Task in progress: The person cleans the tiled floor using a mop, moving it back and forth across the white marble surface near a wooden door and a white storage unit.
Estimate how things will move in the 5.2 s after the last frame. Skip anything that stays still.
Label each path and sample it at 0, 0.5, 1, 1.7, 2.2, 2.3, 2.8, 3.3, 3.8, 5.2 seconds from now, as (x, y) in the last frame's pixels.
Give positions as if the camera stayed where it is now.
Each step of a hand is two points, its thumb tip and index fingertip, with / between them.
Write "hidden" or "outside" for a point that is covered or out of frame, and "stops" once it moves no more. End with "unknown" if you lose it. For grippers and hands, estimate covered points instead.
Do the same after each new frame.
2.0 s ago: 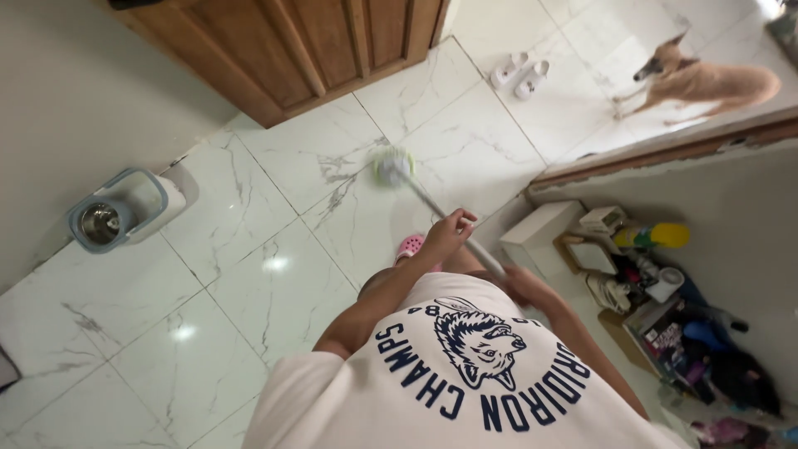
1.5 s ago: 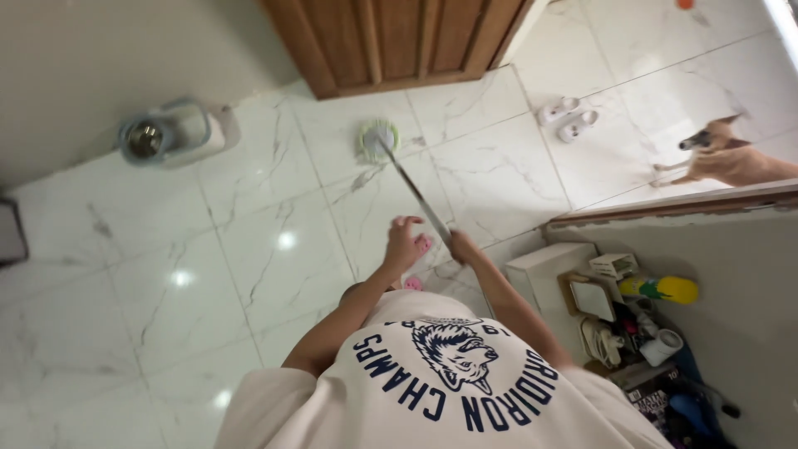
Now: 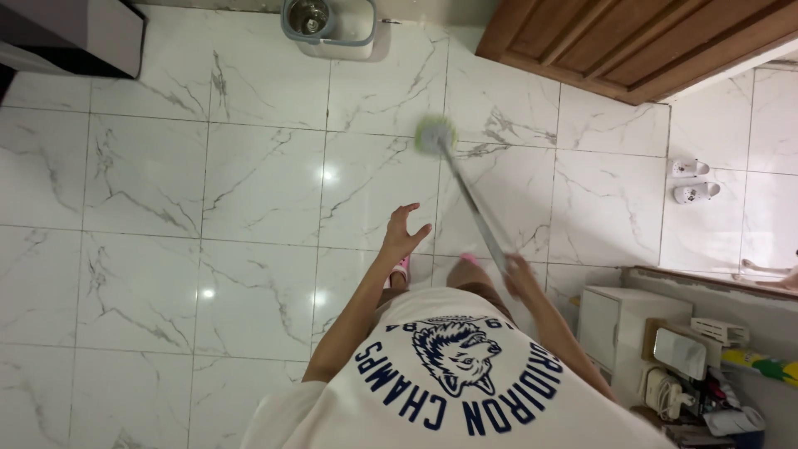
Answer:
spin mop with round green head: (465, 191) (435, 123) (424, 39) (425, 38) (406, 97) (402, 136) (336, 86) (312, 185) (271, 156) (133, 31)
left hand: (429, 228)/(417, 206) (405, 179)/(405, 169) (417, 144)/(407, 121) (415, 78)/(415, 71) (371, 89)/(377, 81) (358, 99)/(364, 89) (304, 127)/(309, 120) (268, 204)/(275, 196) (214, 195)/(222, 187) (87, 135)/(98, 133)
right hand: (507, 260)/(503, 252) (476, 185)/(473, 178) (444, 83)/(440, 89) (447, 81)/(442, 81) (456, 183)/(453, 159) (465, 199)/(464, 195) (367, 148)/(371, 146) (344, 268)/(352, 259) (302, 209)/(306, 205) (157, 62)/(145, 63)

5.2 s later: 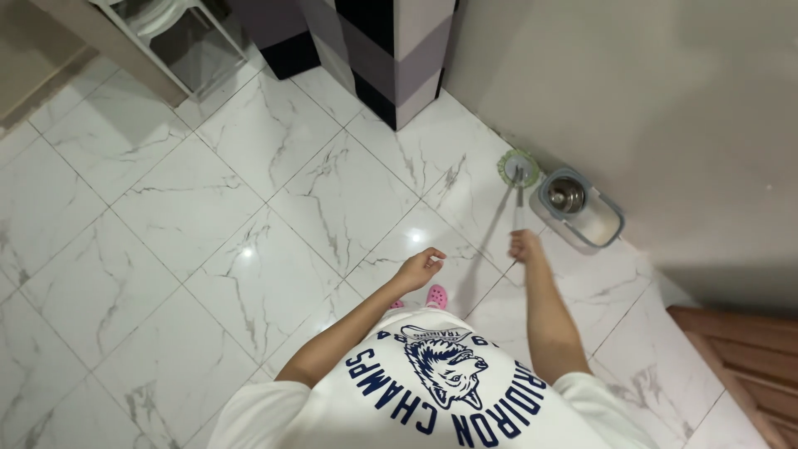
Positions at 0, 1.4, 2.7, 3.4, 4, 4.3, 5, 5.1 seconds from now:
spin mop with round green head: (519, 202) (489, 273) (518, 430) (688, 312) (541, 378) (553, 414) outside outside
left hand: (441, 264)/(442, 259) (448, 277)/(449, 265) (548, 390)/(551, 376) (638, 342)/(645, 339) (614, 364)/(613, 369) (603, 380)/(603, 387) outside outside
right hand: (512, 229)/(507, 228) (492, 356)/(498, 349) outside (641, 341)/(632, 339) (479, 372)/(468, 377) (498, 380)/(493, 382) outside outside

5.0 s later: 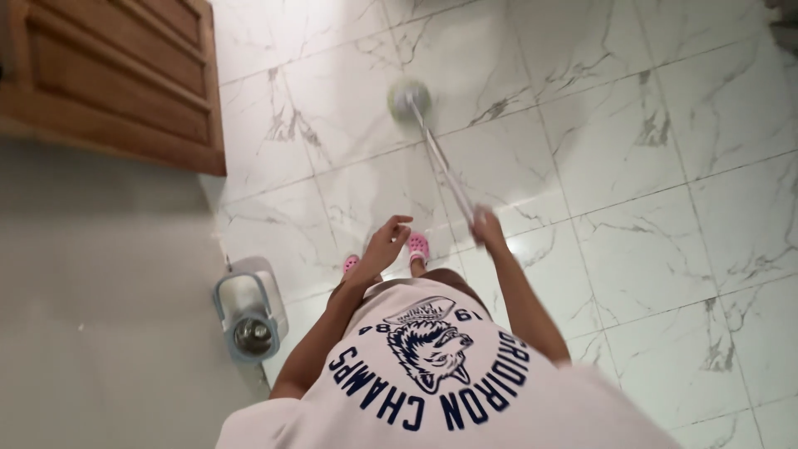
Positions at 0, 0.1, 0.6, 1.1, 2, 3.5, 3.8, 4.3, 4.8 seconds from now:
spin mop with round green head: (439, 155) (449, 191) (427, 130) (389, 51) outside outside outside outside outside
left hand: (408, 230)/(409, 219) (413, 222)/(414, 213) (419, 184)/(422, 177) (359, 104)/(359, 94) outside outside outside outside outside
right hand: (473, 204)/(470, 212) (481, 259)/(489, 249) (439, 193)/(442, 186) (414, 115)/(415, 112) outside outside outside outside outside

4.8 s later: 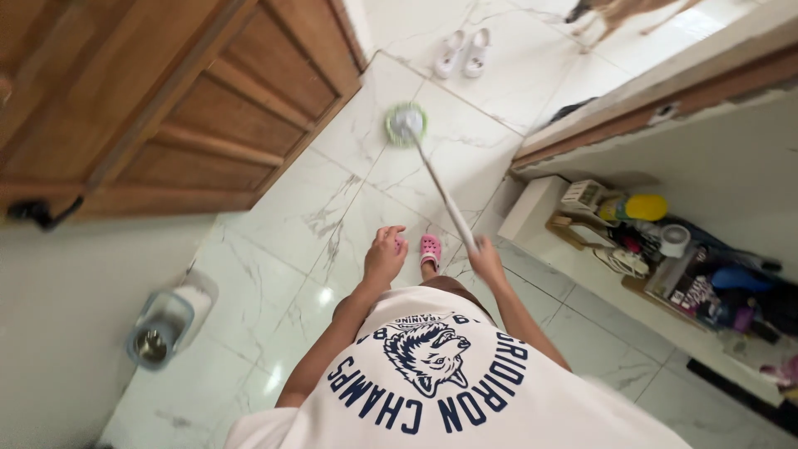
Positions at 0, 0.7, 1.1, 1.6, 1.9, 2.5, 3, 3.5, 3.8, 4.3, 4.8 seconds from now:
spin mop with round green head: (436, 178) (416, 226) (374, 268) (340, 254) (390, 344) (295, 313) (331, 383) (247, 361) (200, 368) (244, 412) (184, 368)
left hand: (405, 243)/(402, 229) (398, 294)/(396, 282) (363, 332)/(364, 319) (346, 374)/(344, 359) (354, 404)/(345, 390) (324, 431)/(304, 416) (303, 437)/(288, 421) outside outside outside outside/(198, 446)
right hand: (470, 245)/(477, 237) (466, 304)/(469, 294) (419, 334)/(422, 324) (364, 289)/(364, 290) (448, 416)/(444, 394) (327, 346)/(330, 341) (394, 432)/(396, 418) (289, 381)/(296, 376) (241, 382)/(244, 384) (304, 442)/(308, 426) (240, 375)/(242, 365)

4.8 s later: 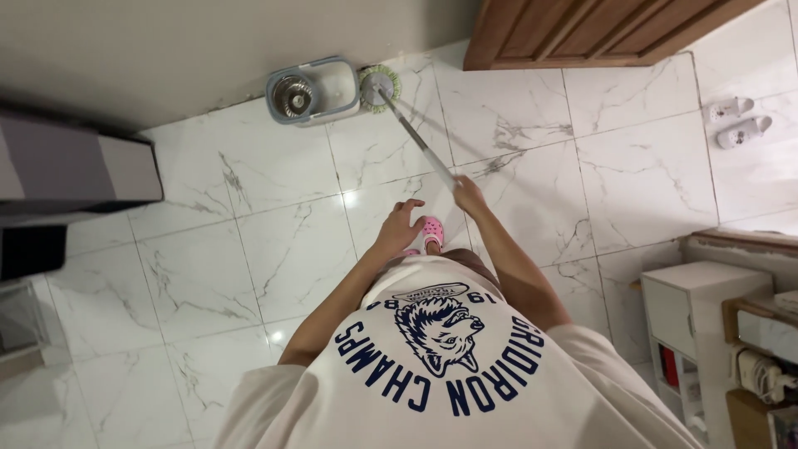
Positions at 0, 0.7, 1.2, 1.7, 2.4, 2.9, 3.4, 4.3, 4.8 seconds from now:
spin mop with round green head: (413, 132) (416, 137) (387, 172) (381, 223) (281, 304) (298, 231) (311, 224) (298, 370) (164, 366)
left hand: (423, 220)/(420, 203) (389, 170)/(392, 156) (366, 189)/(377, 181) (351, 225)/(364, 218) (269, 279)/(290, 271) (229, 227)/(252, 221) (192, 200)/(213, 201) (151, 299)/(171, 302) (142, 361)/(156, 369)
right hand: (455, 183)/(453, 177) (442, 203)/(444, 195) (390, 274)/(388, 261) (343, 286)/(353, 277) (217, 385)/(226, 375) (242, 272)/(253, 271) (256, 266)/(267, 269) (240, 363)/(255, 364) (60, 356)/(75, 352)

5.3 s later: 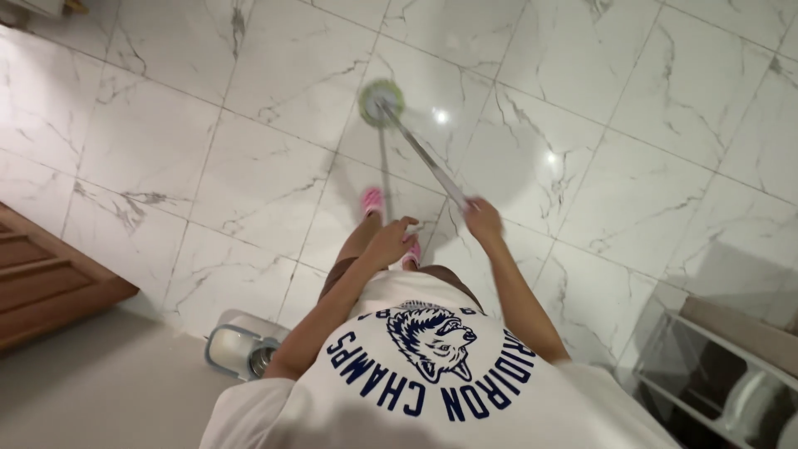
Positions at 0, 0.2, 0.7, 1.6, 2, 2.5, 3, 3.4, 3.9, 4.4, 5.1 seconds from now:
spin mop with round green head: (420, 150) (371, 66) (441, 130) outside (477, 39) (340, 109) (504, 139) (461, 205) (451, 226) (492, 216) (474, 255)
left hand: (416, 237)/(415, 222) (406, 210)/(406, 196) (399, 123)/(399, 114) (468, 9)/(456, 2) (481, 19)/(467, 20) (502, 72)/(480, 78) (542, 172)/(522, 173) (550, 216)/(531, 221) (561, 205)/(543, 210) (572, 227)/(555, 236) (566, 212)/(546, 217)
right hand: (468, 207)/(468, 201) (416, 118)/(416, 115) (490, 209)/(494, 206) outside outside/(571, 1) (388, 84)/(380, 88) (613, 55)/(594, 62) (516, 138)/(508, 137) (501, 156)/(488, 157) (536, 133)/(521, 138) (498, 181)/(486, 183)

